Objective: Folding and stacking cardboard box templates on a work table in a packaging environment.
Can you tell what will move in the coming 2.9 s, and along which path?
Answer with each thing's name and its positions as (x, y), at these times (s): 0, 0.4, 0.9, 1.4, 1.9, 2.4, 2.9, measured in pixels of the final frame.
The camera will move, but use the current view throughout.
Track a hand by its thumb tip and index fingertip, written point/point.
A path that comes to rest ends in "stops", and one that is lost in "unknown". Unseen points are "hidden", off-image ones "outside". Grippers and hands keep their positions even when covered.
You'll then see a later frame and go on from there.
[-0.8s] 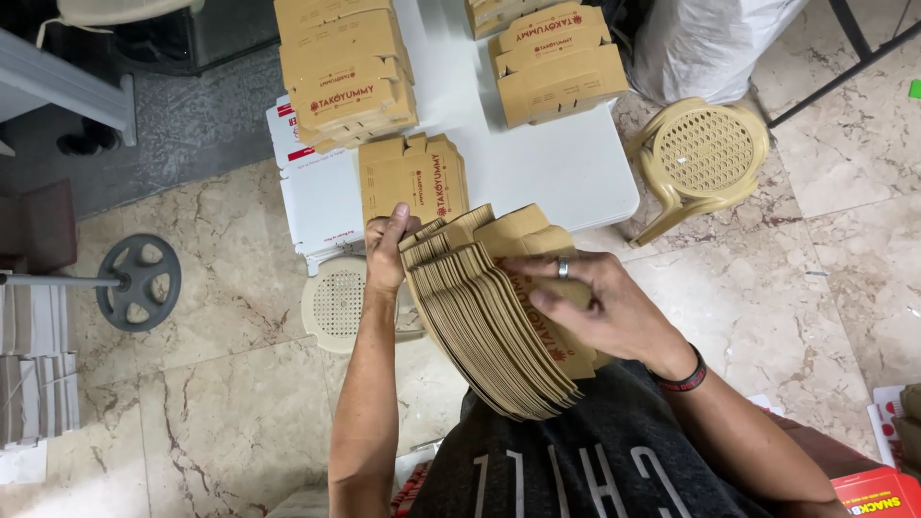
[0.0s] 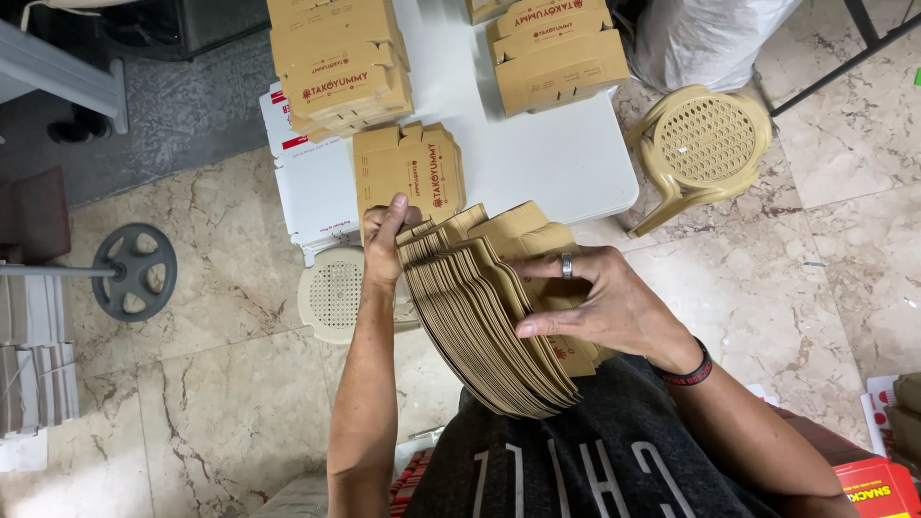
left hand: (395, 203)/(412, 227) (397, 198)/(416, 223) (400, 193)/(420, 220) (392, 200)/(409, 230) (401, 198)/(398, 240) (403, 199)/(386, 237) (403, 199)/(397, 237)
right hand: (518, 340)/(510, 278) (515, 320)/(492, 249) (495, 329)/(494, 244) (491, 344)/(495, 252) (518, 293)/(510, 224) (515, 305)/(499, 230) (520, 309)/(500, 232)

